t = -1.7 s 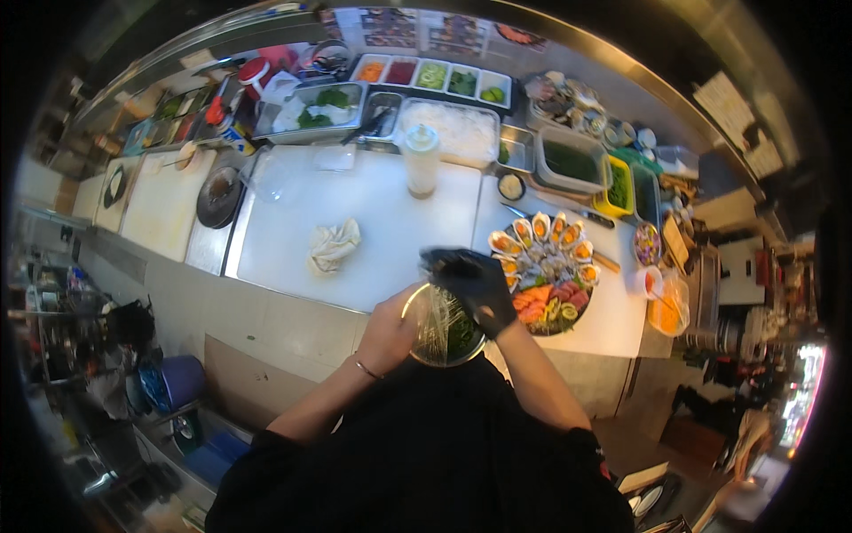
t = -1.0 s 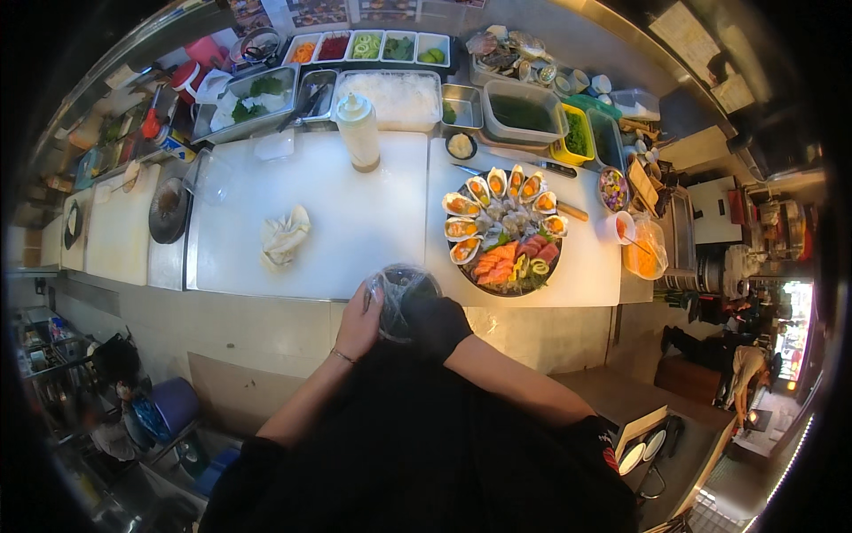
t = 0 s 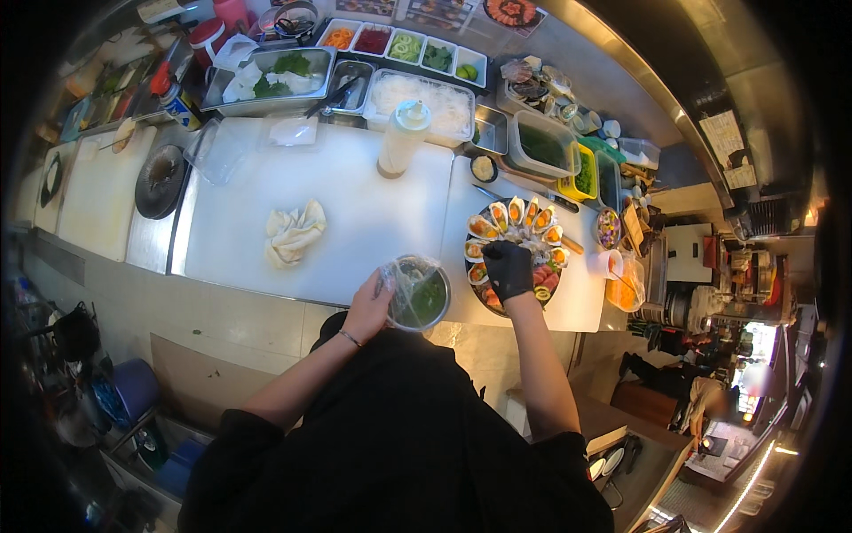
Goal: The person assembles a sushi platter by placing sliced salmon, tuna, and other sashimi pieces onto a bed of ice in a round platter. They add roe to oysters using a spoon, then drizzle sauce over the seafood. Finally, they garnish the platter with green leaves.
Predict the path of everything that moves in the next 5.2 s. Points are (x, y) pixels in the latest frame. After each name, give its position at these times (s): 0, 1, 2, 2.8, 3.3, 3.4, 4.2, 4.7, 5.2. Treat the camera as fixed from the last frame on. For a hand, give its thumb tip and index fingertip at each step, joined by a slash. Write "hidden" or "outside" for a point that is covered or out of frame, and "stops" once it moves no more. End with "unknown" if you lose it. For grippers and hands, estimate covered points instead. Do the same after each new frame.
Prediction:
round metal bowl of chopped green herbs with plastic wrap: (415, 293) (414, 283) (425, 283) (417, 277) (411, 276) (412, 276) (425, 275) (425, 280) (434, 274)
left hand: (392, 283)/(393, 277) (390, 272)/(393, 264) (403, 270)/(408, 265) (394, 264)/(397, 258) (389, 265)/(392, 259) (391, 265)/(394, 259) (401, 264)/(402, 254) (410, 267)/(412, 261) (416, 262)/(420, 256)
right hand: (485, 254)/(484, 250) (489, 239)/(485, 231) (504, 212)/(504, 209) (501, 211)/(498, 206) (520, 208)/(516, 203) (521, 206)/(516, 203) (513, 210)/(508, 205) (427, 296)/(425, 292) (451, 275)/(448, 271)

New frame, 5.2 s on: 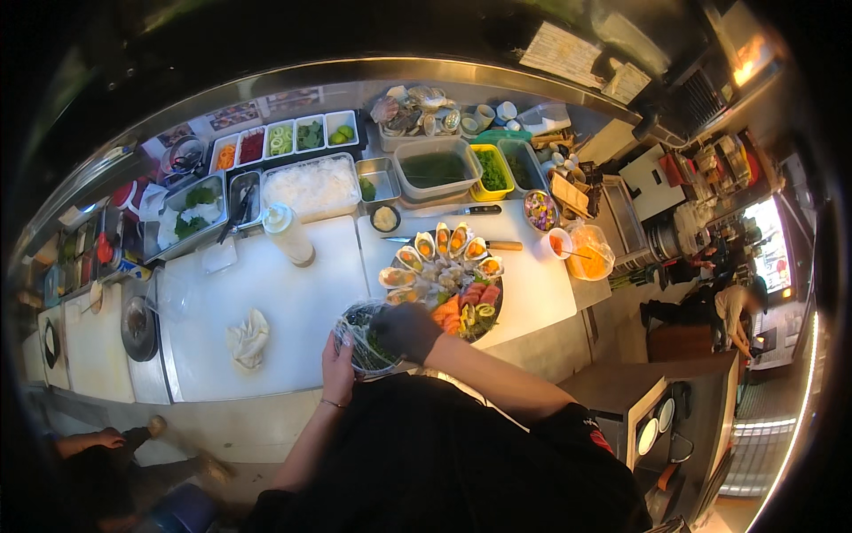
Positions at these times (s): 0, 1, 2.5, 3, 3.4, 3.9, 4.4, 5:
round metal bowl of chopped green herbs with plastic wrap: (369, 336) (357, 342) (358, 347) (369, 337) (368, 340) (363, 344) (319, 339) (328, 317)
left hand: (347, 332)/(352, 325) (333, 342)/(336, 332) (335, 348)/(338, 340) (343, 336)/(345, 327) (342, 341)/(344, 331) (344, 342)/(342, 330) (305, 339)/(308, 333) (303, 331)/(297, 321)
right hand: (380, 333)/(378, 330) (461, 223)/(462, 221) (495, 264)/(492, 260) (492, 255)/(492, 259) (493, 261)/(499, 262) (498, 259)/(494, 253) (317, 343)/(315, 329) (314, 319)/(309, 310)

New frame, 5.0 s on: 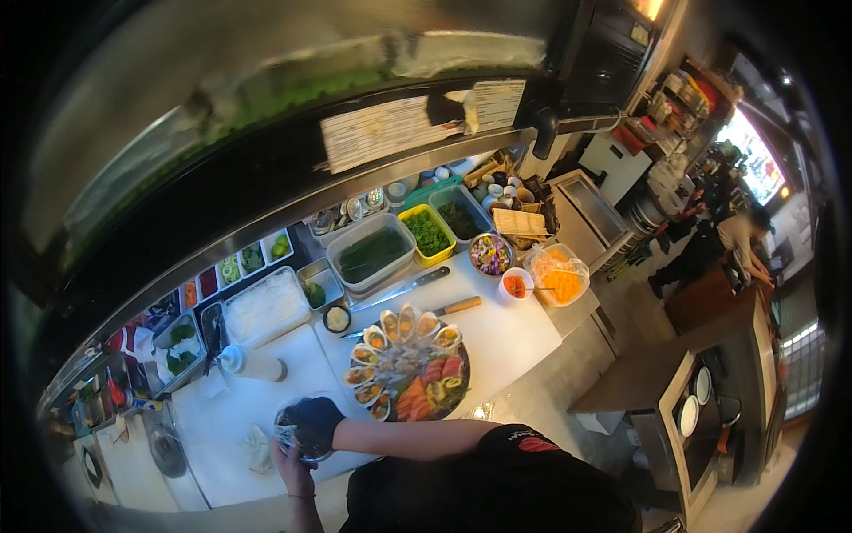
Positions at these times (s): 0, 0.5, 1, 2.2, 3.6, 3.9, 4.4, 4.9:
round metal bowl of chopped green herbs with plastic wrap: (301, 429) (251, 414) stops
bunch of thin green garnish sprigs: hidden hidden hidden (325, 402) (307, 430) stops
left hand: (293, 438)/(287, 430) (254, 435)/(255, 430) (343, 476)/(333, 473) (311, 404)/(328, 393) (364, 412)/(363, 407) (363, 396)/(358, 390) (317, 431)/(309, 429) (303, 454)/(304, 455)
right hand: (294, 430)/(289, 422) (449, 217)/(445, 213) (441, 227)/(438, 224) (331, 390)/(331, 390) (371, 397)/(354, 383) (383, 395)/(365, 387) (346, 421)/(336, 414) (319, 437)/(303, 426)

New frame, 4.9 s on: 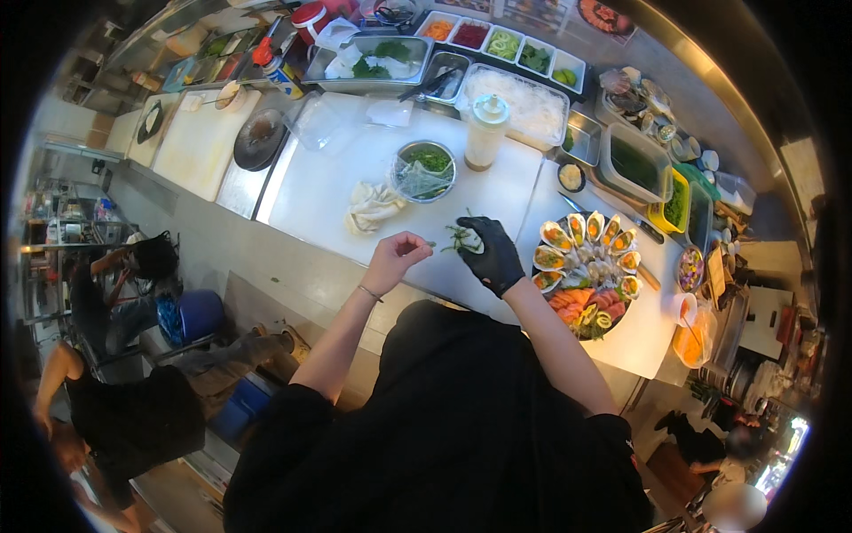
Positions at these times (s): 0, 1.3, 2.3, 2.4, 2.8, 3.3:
left hand: (428, 249)/(425, 250) (423, 241)/(420, 230) (488, 245)/(493, 238) (499, 246)/(502, 243) (582, 237)/(587, 235) (473, 205)/(476, 195)
right hand: (462, 249)/(461, 226) (523, 225)/(517, 210) (503, 244)/(503, 226) (510, 254)/(510, 239) (612, 226)/(615, 225) (538, 252)/(534, 235)

